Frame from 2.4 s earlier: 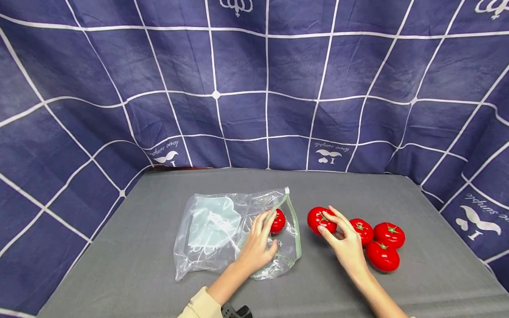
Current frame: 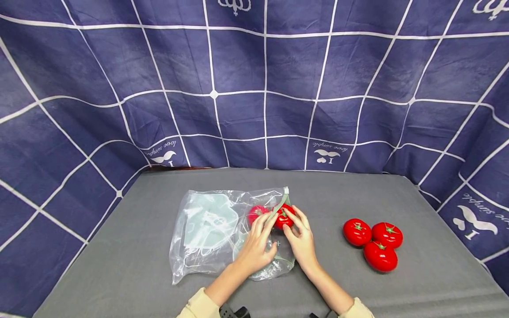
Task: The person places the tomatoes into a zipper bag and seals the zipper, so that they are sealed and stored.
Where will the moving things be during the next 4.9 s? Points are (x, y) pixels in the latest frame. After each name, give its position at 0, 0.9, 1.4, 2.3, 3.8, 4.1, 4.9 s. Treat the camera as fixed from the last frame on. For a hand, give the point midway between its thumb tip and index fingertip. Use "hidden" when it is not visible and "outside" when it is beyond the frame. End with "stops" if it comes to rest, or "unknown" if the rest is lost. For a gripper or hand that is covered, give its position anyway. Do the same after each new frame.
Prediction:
red tomato: (258, 217) (248, 217) stops
red tomato: (284, 217) (277, 221) stops
right hand: (282, 220) (286, 217) (287, 220) (284, 221) (283, 221) (283, 222) (296, 217)

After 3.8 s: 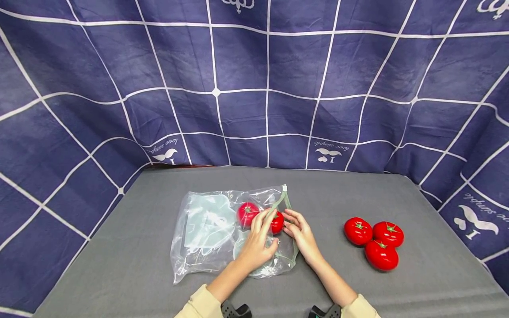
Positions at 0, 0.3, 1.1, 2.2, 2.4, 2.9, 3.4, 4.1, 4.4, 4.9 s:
right hand: (284, 219) (284, 220) (297, 215) (334, 224) (344, 226) (374, 227) (402, 221) (395, 231) (392, 232) (397, 232)

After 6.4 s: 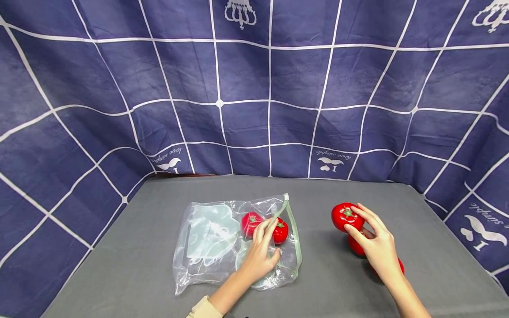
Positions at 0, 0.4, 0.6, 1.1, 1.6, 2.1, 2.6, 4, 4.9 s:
red tomato: (253, 224) (253, 224) (253, 224) (253, 224) (253, 224) (253, 224) (249, 224) (235, 225) (232, 225)
red tomato: (278, 231) (278, 231) (278, 231) (278, 231) (278, 231) (278, 231) (275, 231) (258, 230) (254, 230)
red tomato: (348, 217) (337, 216) (333, 215) (321, 220) (309, 226) (300, 227) (298, 226) (283, 225) (279, 225)
right hand: (349, 220) (338, 218) (335, 218) (322, 221) (308, 226) (300, 228) (296, 226) (283, 224) (283, 225)

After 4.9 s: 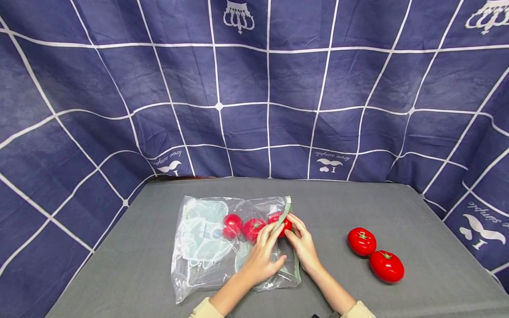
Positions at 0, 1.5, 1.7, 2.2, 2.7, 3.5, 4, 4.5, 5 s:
red tomato: (232, 226) (198, 248) stops
right hand: (283, 226) (282, 229) (284, 227) (291, 223) (311, 227) (355, 237) (382, 248) (389, 251) (385, 259)

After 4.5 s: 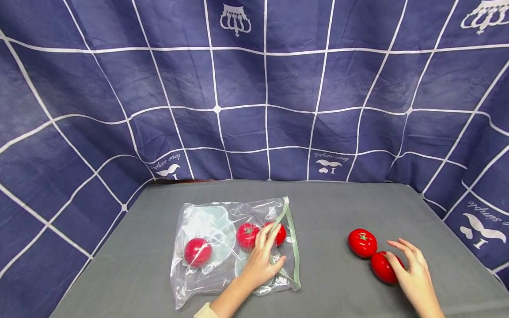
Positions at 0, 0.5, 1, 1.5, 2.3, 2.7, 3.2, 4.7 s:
red tomato: (387, 268) (386, 268) (383, 272) (380, 274) (373, 253) (351, 238) (324, 231) (294, 226)
right hand: (390, 251) (387, 259) (384, 268) (380, 272) (373, 254) (350, 243) (321, 234) (292, 224)

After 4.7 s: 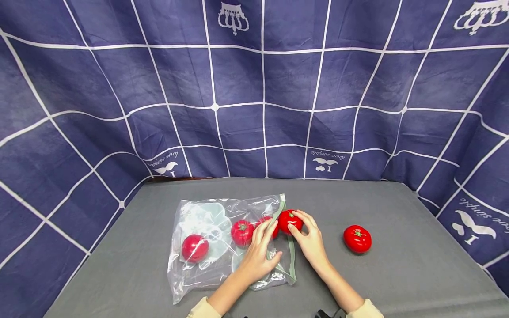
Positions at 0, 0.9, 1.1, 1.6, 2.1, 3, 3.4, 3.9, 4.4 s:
red tomato: (243, 232) (243, 232) (243, 232) (234, 231) (228, 232) stops
red tomato: (266, 228) (263, 227) (263, 227) (257, 223) (246, 218) stops
red tomato: (290, 223) (290, 225) (289, 224) (281, 224) (267, 232) stops
right hand: (288, 221) (290, 226) (290, 226) (281, 228) (280, 229) (288, 226) (311, 223) (353, 224) (352, 236)

